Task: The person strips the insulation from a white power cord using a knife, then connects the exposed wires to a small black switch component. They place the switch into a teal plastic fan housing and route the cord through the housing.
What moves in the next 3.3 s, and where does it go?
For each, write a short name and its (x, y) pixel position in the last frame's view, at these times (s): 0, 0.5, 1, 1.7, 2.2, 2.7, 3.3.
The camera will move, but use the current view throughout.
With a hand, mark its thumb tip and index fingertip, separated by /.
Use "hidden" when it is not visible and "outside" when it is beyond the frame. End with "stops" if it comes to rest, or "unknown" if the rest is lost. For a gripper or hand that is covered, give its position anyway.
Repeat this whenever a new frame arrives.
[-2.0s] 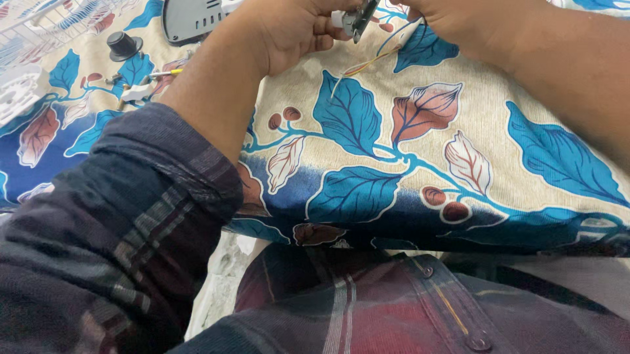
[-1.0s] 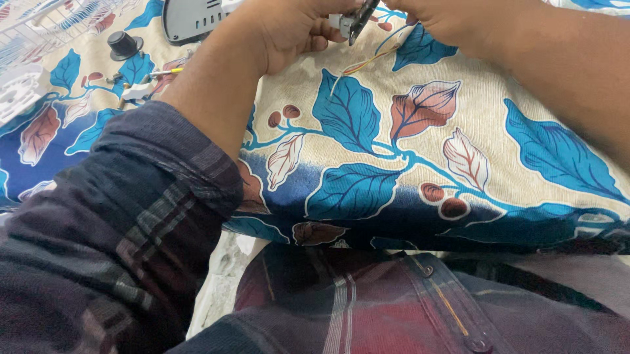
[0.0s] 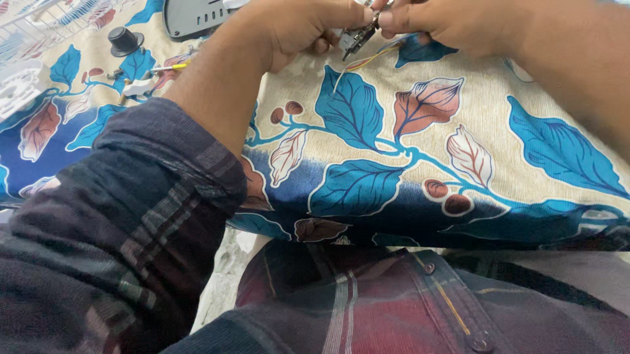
small black switch with white buttons: (357, 36) (359, 27) (362, 28) (361, 25) (324, 28) (332, 24) (340, 19)
white power cord with exposed colored wires: (400, 41) (407, 34) (405, 35) (405, 32) (402, 34) (400, 40) (388, 48)
left hand: (369, 17)/(354, 32) (369, 11)/(354, 28) (371, 13)/(355, 29) (369, 10)/(355, 25) (336, 9)/(322, 20) (336, 7)/(325, 8) (333, 85)/(339, 61)
right hand: (386, 27)/(387, 29) (395, 10)/(392, 22) (395, 2)/(391, 12) outside/(391, 7) (441, 20)/(456, 27) (414, 45)/(420, 31) (394, 50)/(403, 42)

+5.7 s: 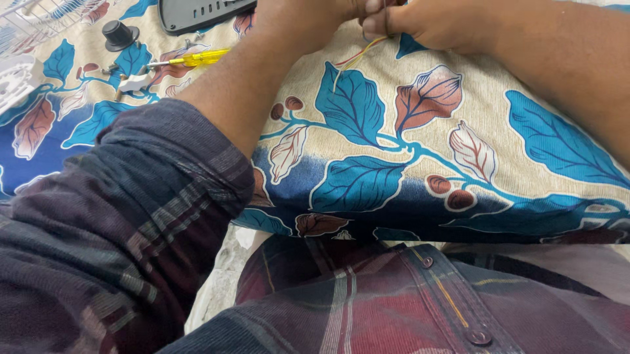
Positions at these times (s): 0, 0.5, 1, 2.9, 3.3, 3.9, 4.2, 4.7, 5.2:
small black switch with white buttons: (329, 17) (329, 17) (329, 17) (329, 17) (329, 17) (329, 17) (331, 0) outside (339, 3)
white power cord with exposed colored wires: (380, 38) (389, 27) (396, 28) (394, 40) (394, 39) (393, 40) (395, 40) (395, 43) (396, 35)
right hand: (369, 29)/(369, 28) (386, 11)/(391, 22) (402, 5)/(420, 16) (369, 15)/(375, 13) (375, 6)/(385, 10) (369, 6)/(371, 10) (377, 13)/(374, 8) (378, 15)/(374, 8) (404, 10)/outside

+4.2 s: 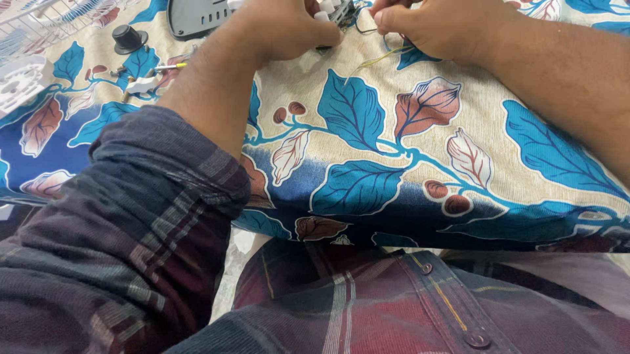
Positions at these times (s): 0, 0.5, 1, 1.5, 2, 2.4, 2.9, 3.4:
small black switch with white buttons: (337, 13) (340, 14) (343, 15) (349, 18) (349, 19) (347, 20) (350, 17) (352, 19)
left hand: (333, 37)/(314, 17) (335, 9)/(331, 24) outside/(327, 22) (330, 3)/(330, 24) outside/(333, 21) (350, 15)/(335, 32) (337, 3)/(335, 20) (345, 5)/(336, 20)
right hand: (381, 23)/(378, 18) (382, 25)/(378, 18) (408, 21)/(386, 9) (414, 27)/(395, 15) (408, 27)/(387, 15) (408, 25)/(393, 15) (414, 30)/(406, 21) (411, 28)/(400, 16)

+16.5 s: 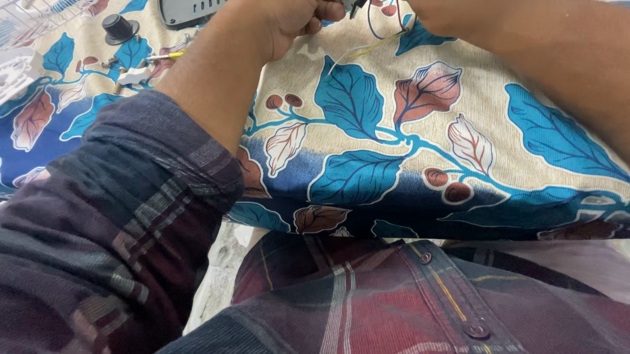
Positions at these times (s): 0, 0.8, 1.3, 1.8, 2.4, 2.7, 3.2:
small black switch with white buttons: (350, 6) (358, 10) (350, 17) (342, 24) (342, 24) (348, 18) (343, 12)
white power cord with exposed colored wires: (402, 31) (402, 37) (402, 39) (402, 43) (403, 47) (415, 39) (422, 26)
left hand: outside/(339, 11) (354, 1)/(350, 13) unknown
right hand: (419, 11)/(428, 0) (418, 12)/(428, 2) (365, 41)/(361, 29) (379, 14)/(381, 19) (379, 21)/(377, 20) outside/(390, 1) outside

